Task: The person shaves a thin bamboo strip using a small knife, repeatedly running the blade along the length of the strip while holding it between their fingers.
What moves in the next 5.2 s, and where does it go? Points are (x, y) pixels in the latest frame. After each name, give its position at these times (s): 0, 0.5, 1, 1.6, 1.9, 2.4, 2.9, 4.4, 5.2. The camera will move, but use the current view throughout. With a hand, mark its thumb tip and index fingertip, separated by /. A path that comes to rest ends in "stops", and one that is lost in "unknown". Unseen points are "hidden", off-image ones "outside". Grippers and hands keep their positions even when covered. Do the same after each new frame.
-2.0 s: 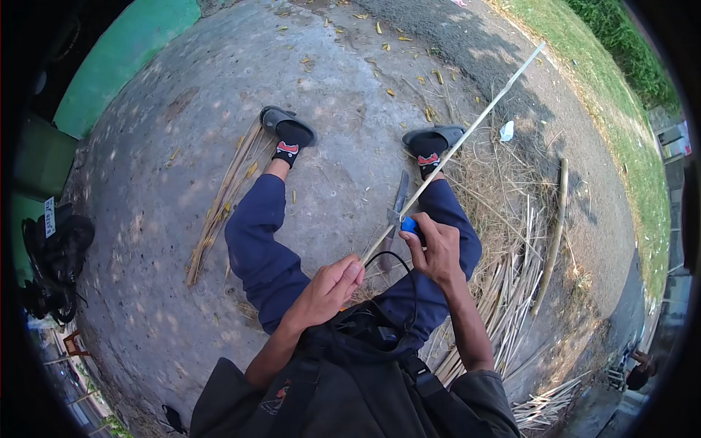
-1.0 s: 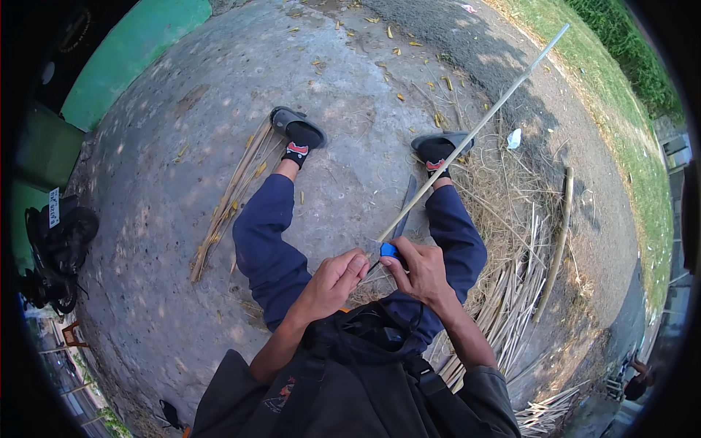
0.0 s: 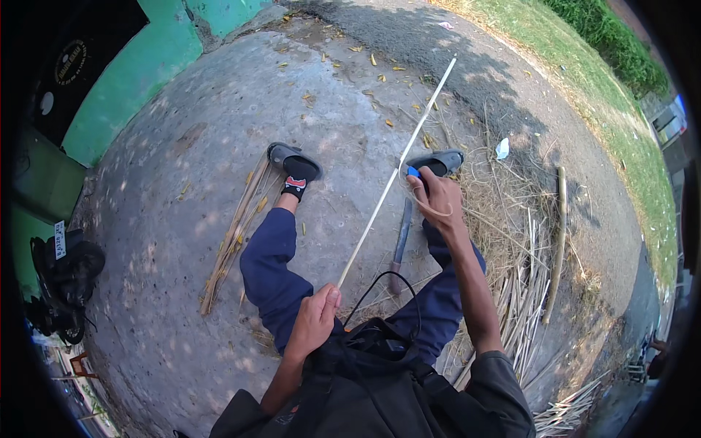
long thin bamboo strip: (394, 175) (399, 174) (412, 179) (416, 178) (416, 174) (422, 175) (419, 184) (451, 160) (453, 178)
blue utility knife: (413, 173) (416, 178) (428, 182) (432, 181) (432, 182) (412, 208) (432, 178) (391, 258) (428, 234)
left hand: (337, 288)/(336, 305) (330, 290)/(328, 306) (336, 294)/(333, 308) (339, 292)/(336, 308) (341, 287)/(336, 303) (345, 287)/(340, 304) (347, 297)/(341, 311) (366, 267)/(365, 286) (370, 283)/(368, 294)
right hand: (412, 176)/(424, 181) (412, 181)/(424, 185) (422, 187)/(434, 190) (427, 185)/(436, 191) (433, 178)/(431, 198) (407, 214)/(417, 215) (427, 183)/(441, 186) (382, 268)/(393, 256) (413, 242)/(423, 237)

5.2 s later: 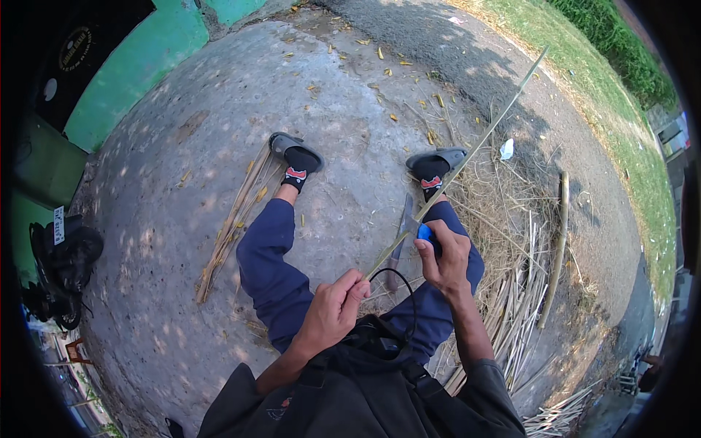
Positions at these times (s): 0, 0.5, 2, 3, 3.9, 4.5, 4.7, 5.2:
long thin bamboo strip: (453, 175) (443, 165) (399, 191) (433, 180) (412, 187) (449, 158) (451, 160) (427, 206)
blue utility knife: (425, 232) (413, 230) (471, 174) (424, 212) (510, 159) (394, 253) (411, 236) (499, 164)
left hand: (364, 281)/(362, 292) (356, 280)/(355, 291) (320, 291)/(323, 304) (345, 285)/(348, 291) (328, 297)/(331, 300) (356, 275)/(356, 288) (354, 281)/(353, 294) (327, 312)/(325, 320)
right hand: (409, 240)/(420, 235) (398, 243)/(409, 234) (472, 175)/(459, 184) (418, 217)/(428, 214) (512, 160)/(498, 168) (386, 261)/(397, 253) (399, 247)/(410, 241) (492, 164)/(492, 170)

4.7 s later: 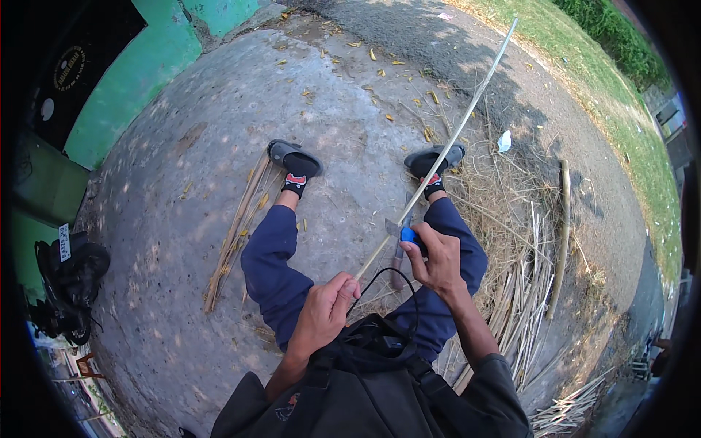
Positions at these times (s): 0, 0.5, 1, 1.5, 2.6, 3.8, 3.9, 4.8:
long thin bamboo strip: (442, 155) (422, 203) (428, 155) (427, 146) (424, 171) (449, 173) (456, 168) (451, 155)
blue utility knife: (407, 234) (494, 157) (380, 251) (380, 245) (418, 236) (418, 240) (403, 253) (399, 263)
left hand: (353, 281)/(353, 294) (329, 314)/(328, 321) (345, 280)/(344, 286) (342, 282)/(341, 284) (353, 281)/(345, 270) (358, 282)/(360, 298) (362, 283)/(367, 304) (352, 292)/(350, 316)
right hand: (396, 246)/(407, 239) (486, 157)/(487, 163) (372, 261)/(383, 252) (372, 254)/(386, 244) (389, 242)/(391, 235) (397, 246)/(397, 231) (390, 262)/(394, 244) (385, 272)/(400, 258)

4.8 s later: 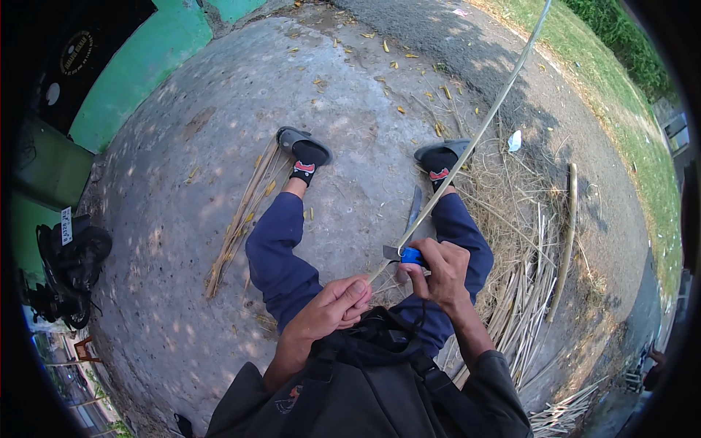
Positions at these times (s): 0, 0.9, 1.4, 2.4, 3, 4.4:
long thin bamboo strip: (469, 150) (468, 161) (472, 200) (461, 159) (459, 189) (424, 176)
blue utility knife: (411, 256) (411, 254) (527, 170) (395, 265) (521, 169) (509, 174)
left hand: (362, 284)/(358, 308) (357, 292)/(353, 315) (353, 315)/(346, 333) (362, 282)/(359, 289) (352, 300)/(346, 309) (332, 292)/(328, 299)
right hand: (396, 265)/(412, 251) (399, 264)/(412, 248) (527, 173)/(517, 184) (386, 276)/(399, 263) (513, 171)/(513, 173) (511, 177)/(491, 178)

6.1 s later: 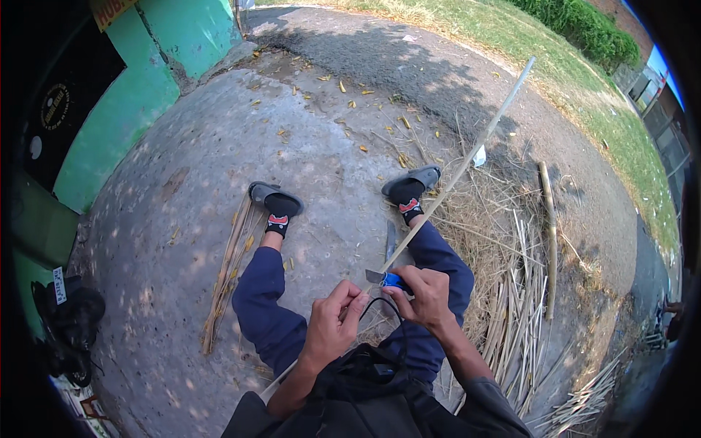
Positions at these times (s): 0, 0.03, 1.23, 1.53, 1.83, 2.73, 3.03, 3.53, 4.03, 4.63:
long thin bamboo strip: (455, 181) (454, 182) (399, 226) (388, 196) (412, 253) (407, 236) (411, 232) (412, 230) (431, 228) (378, 204)
blue utility knife: (391, 280) (390, 280) (511, 171) (468, 210) (456, 222) (452, 218) (453, 214) (459, 219) (473, 229) (489, 233)
left hand: (365, 295)/(358, 303) (365, 296)/(357, 303) (326, 327)/(320, 332) (333, 309)/(332, 311) (353, 312)/(349, 310) (343, 311)/(339, 308) (344, 313)/(340, 309) (344, 317)/(344, 312) (349, 318)/(351, 321) (318, 306)/(322, 309)
right hand: (381, 288)/(394, 275) (382, 286)/(394, 274) (504, 168)/(496, 184) (464, 205)/(455, 210) (432, 222)/(424, 218) (428, 218)/(423, 221) (431, 214)/(423, 220) (437, 213)/(433, 214) (458, 218)/(454, 215) (467, 228)/(481, 211)

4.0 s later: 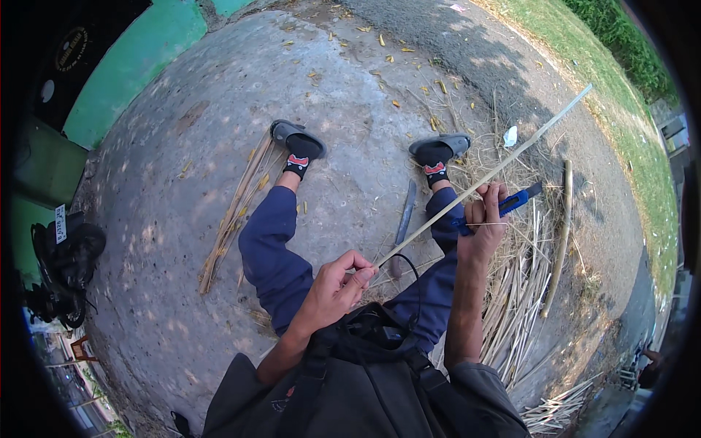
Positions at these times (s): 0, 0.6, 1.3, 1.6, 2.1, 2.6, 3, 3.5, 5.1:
long thin bamboo strip: (471, 191) (418, 156) (470, 155) (468, 167) (453, 183) (471, 140) (478, 141) (477, 182) (364, 145)
blue utility knife: (510, 203) (521, 211) (406, 246) (443, 229) (465, 202) (400, 248) (405, 236) (496, 156) hidden
left hand: (370, 271)/(370, 275) (337, 254)/(340, 258) (372, 262)/(373, 250) (376, 263)/(376, 251) (356, 266)/(354, 261) (362, 258)/(364, 268) (362, 266)/(362, 275) (325, 299)/(324, 310) (307, 234)/(314, 238)
right hand: (497, 187)/(494, 184) (501, 201)/(517, 187) (395, 254)/(404, 243) (413, 232)/(415, 224) (433, 202)/(429, 202) (388, 254)/(400, 244) (396, 242)/(410, 236) (494, 160)/(493, 167) (535, 269)/(539, 268)

